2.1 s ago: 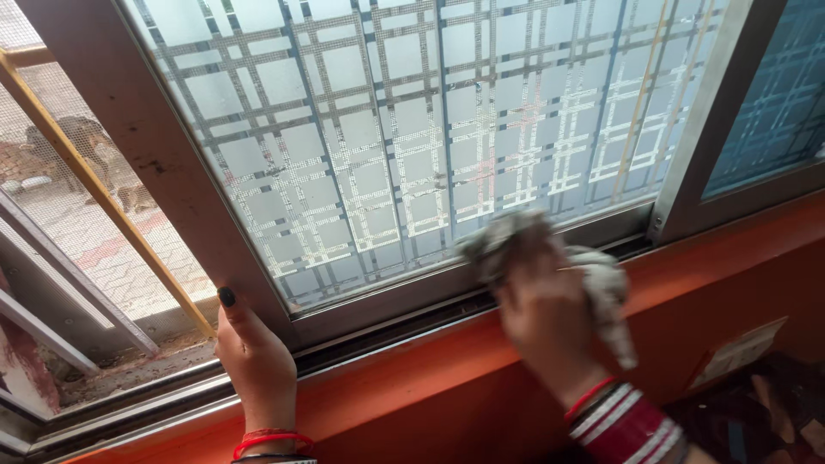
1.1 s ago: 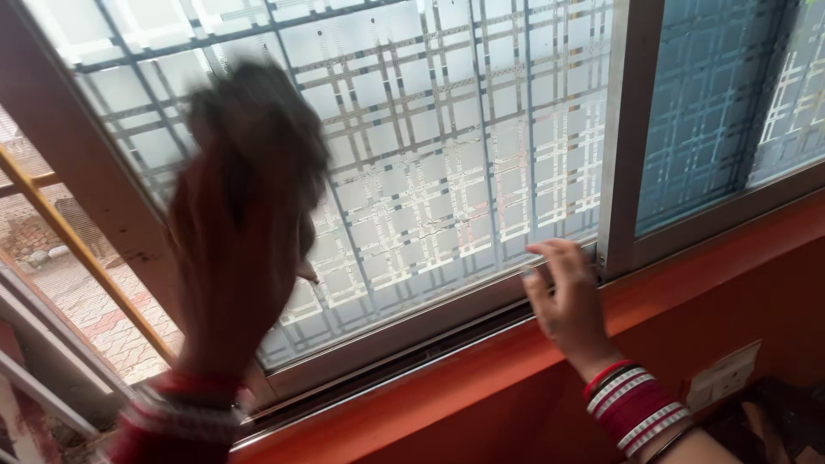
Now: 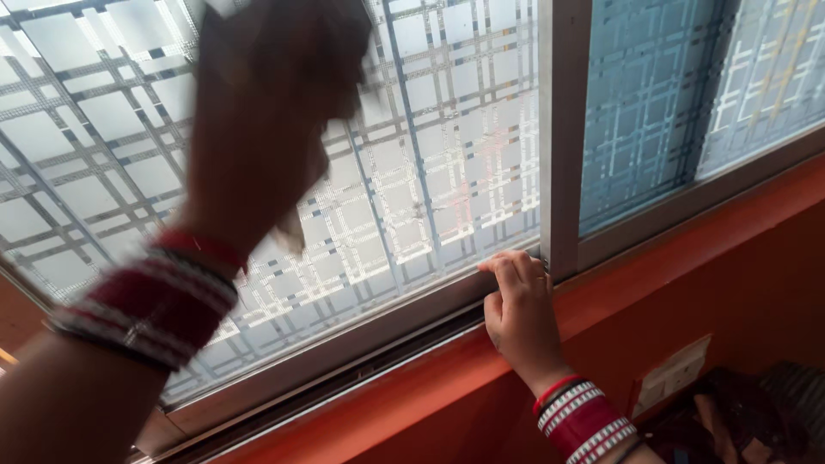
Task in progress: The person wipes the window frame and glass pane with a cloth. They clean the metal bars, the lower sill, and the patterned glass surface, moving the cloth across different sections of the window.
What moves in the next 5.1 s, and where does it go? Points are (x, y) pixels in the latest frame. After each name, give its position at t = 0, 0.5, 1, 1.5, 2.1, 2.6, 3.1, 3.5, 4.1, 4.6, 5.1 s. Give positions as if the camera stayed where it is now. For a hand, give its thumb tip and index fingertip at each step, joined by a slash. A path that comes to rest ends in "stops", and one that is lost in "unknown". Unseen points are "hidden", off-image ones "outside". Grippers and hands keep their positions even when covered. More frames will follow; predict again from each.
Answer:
grey cleaning cloth: (290, 71) (448, 122) (386, 208) (393, 95) (389, 273) (148, 157) (454, 177) (449, 249) outside outside outside
left hand: (323, 111)/(329, 104) (466, 164)/(497, 96) (395, 233)/(436, 190) (428, 131)/(432, 75) (407, 303)/(437, 259) (229, 174)/(200, 98) (482, 214)/(491, 157) (471, 286)/(491, 240) (96, 267)/(57, 171) (98, 59)/outside (58, 115)/outside
right hand: (500, 290)/(484, 266) (501, 284)/(484, 261) (498, 292)/(485, 265) (508, 276)/(505, 239) (519, 282)/(525, 224) (519, 285)/(521, 229) (519, 286)/(524, 227) (517, 287)/(522, 228) (513, 288)/(521, 238) (250, 200)/(256, 70) outside

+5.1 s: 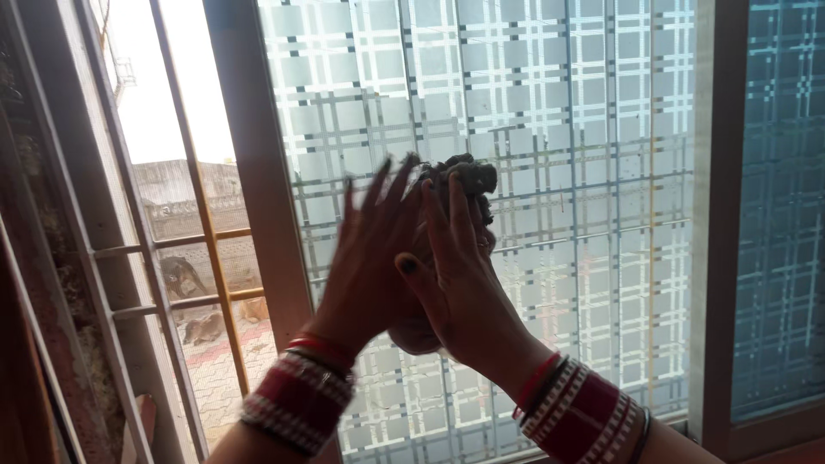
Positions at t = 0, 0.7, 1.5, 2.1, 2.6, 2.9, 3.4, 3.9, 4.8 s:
grey cleaning cloth: (441, 232) (628, 174) (514, 179) (515, 180) (527, 228) (512, 181) (605, 171) (630, 100) (308, 206)
left hand: (451, 259)/(434, 182) (266, 167)/(257, 171) (258, 166)/(268, 194) (257, 166)/(267, 188) (257, 165)/(267, 190) (263, 168)/(269, 198) (265, 168)/(273, 193) (265, 168)/(276, 194) (237, 168)/(264, 183)
right hand: (402, 263)/(427, 183) (612, 150)/(662, 82) (490, 164)/(472, 128) (493, 163)/(472, 131) (506, 216)/(483, 184) (500, 174)/(477, 131) (578, 147)/(641, 87) (628, 54)/(676, 4) (277, 224)/(244, 161)

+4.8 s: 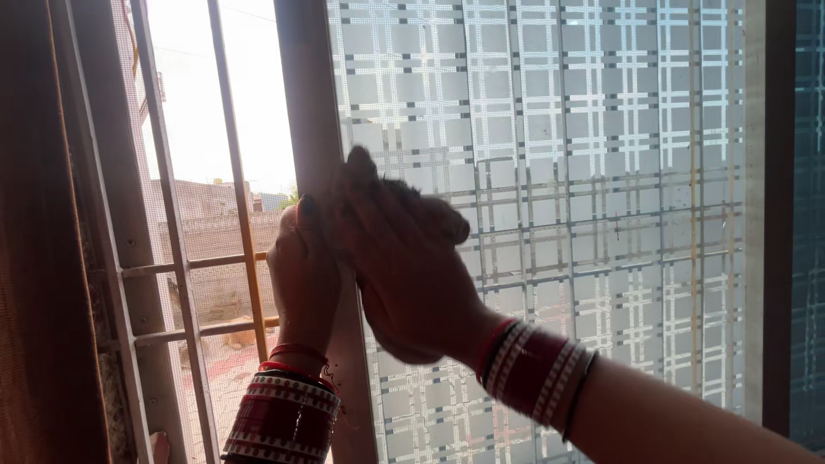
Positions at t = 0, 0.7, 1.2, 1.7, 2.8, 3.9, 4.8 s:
grey cleaning cloth: (393, 245) (603, 200) (621, 256) (438, 252) (651, 269) outside (703, 459)
left hand: (304, 204)/(323, 218) (307, 204)/(326, 217) (309, 206)/(326, 223) (312, 212)/(329, 230) (321, 249)/(351, 257) (342, 455)/(378, 463) outside
right hand: (357, 263)/(334, 197) (582, 203)/(586, 130) (608, 249)/(636, 189) (404, 272)/(383, 208) (634, 242)/(649, 198) outside (690, 443)/(714, 386)

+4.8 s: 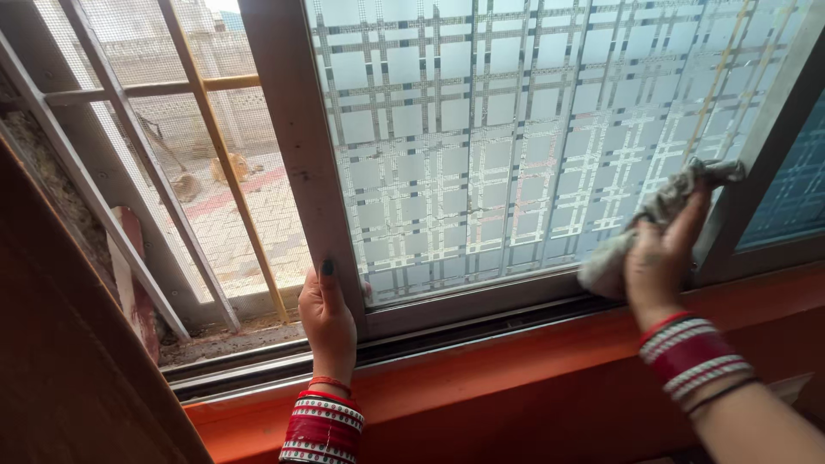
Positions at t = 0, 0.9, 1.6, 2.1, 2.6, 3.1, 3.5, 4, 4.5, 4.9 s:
grey cleaning cloth: (651, 226) (448, 294) (627, 279) (480, 304) (505, 292) (615, 262) (498, 290) (416, 335) (626, 291) (634, 280)
right hand: (644, 214)/(692, 161) (422, 316)/(415, 317) (645, 264)/(631, 263) (423, 318)/(408, 304) (484, 316)/(473, 304) (618, 275)/(617, 259) (513, 299)/(498, 274) (434, 374)/(414, 345) (637, 299)/(638, 282) (635, 292)/(638, 284)

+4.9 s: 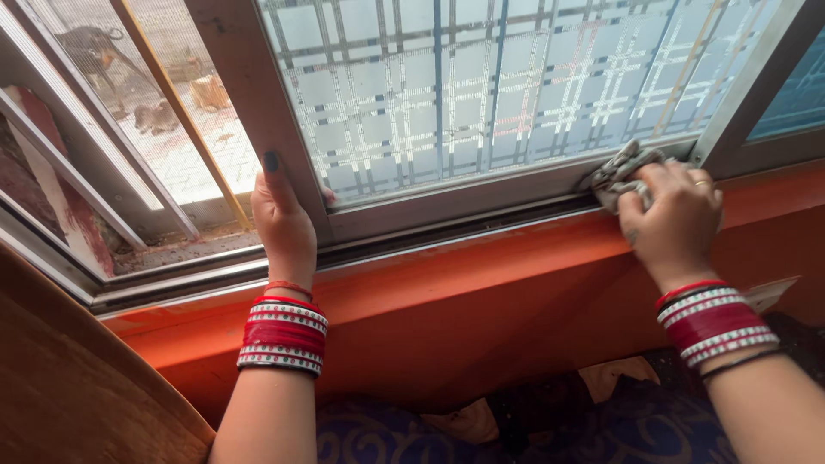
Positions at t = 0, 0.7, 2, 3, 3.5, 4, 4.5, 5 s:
grey cleaning cloth: (634, 180) (471, 219) (451, 187) (527, 122) (536, 111) (429, 85) (448, 129) (353, 83)
left hand: (265, 163)/(305, 177) (265, 165)/(307, 172) (268, 170)/(307, 175) (491, 212)/(510, 146) (523, 160)/(561, 109) (419, 85)/(440, 43) (493, 204)/(482, 127) (378, 133)/(387, 70)
right hand: (633, 193)/(638, 184) (476, 247)/(475, 224) (469, 217)/(461, 177) (482, 193)/(530, 127) (472, 198)/(544, 121) (537, 169)/(591, 109) (548, 160)/(581, 108) (545, 163)/(576, 109)

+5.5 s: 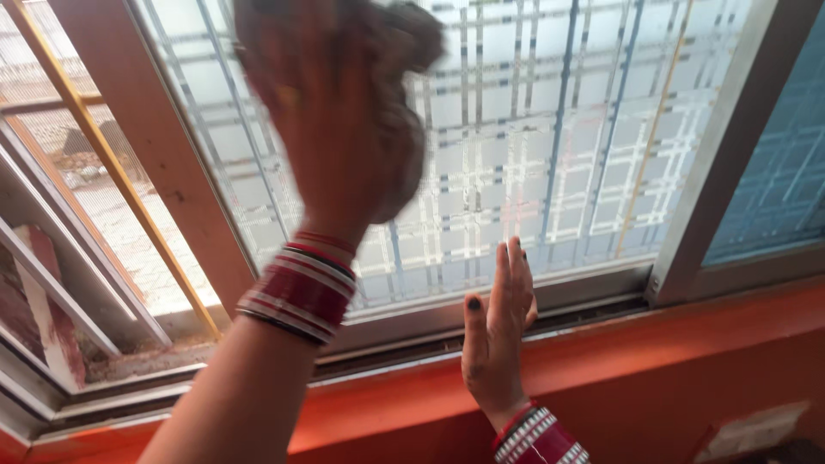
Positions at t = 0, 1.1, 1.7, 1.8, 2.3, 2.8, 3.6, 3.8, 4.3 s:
grey cleaning cloth: (355, 84) outside (229, 231) (214, 210) outside (198, 206) outside (250, 109) outside
left hand: (391, 95)/(357, 7) outside (282, 276)/(245, 195) (260, 240)/(239, 166) outside (218, 193)/(206, 188) (287, 22)/outside (325, 156)/(294, 52) outside
right hand: (475, 300)/(507, 246) (430, 126)/(461, 40) (314, 98)/outside (315, 102)/(305, 2) (316, 106)/(307, 9) (319, 103)/(308, 3) (330, 116)/(319, 24) (420, 145)/(424, 62) (601, 141)/(647, 70)

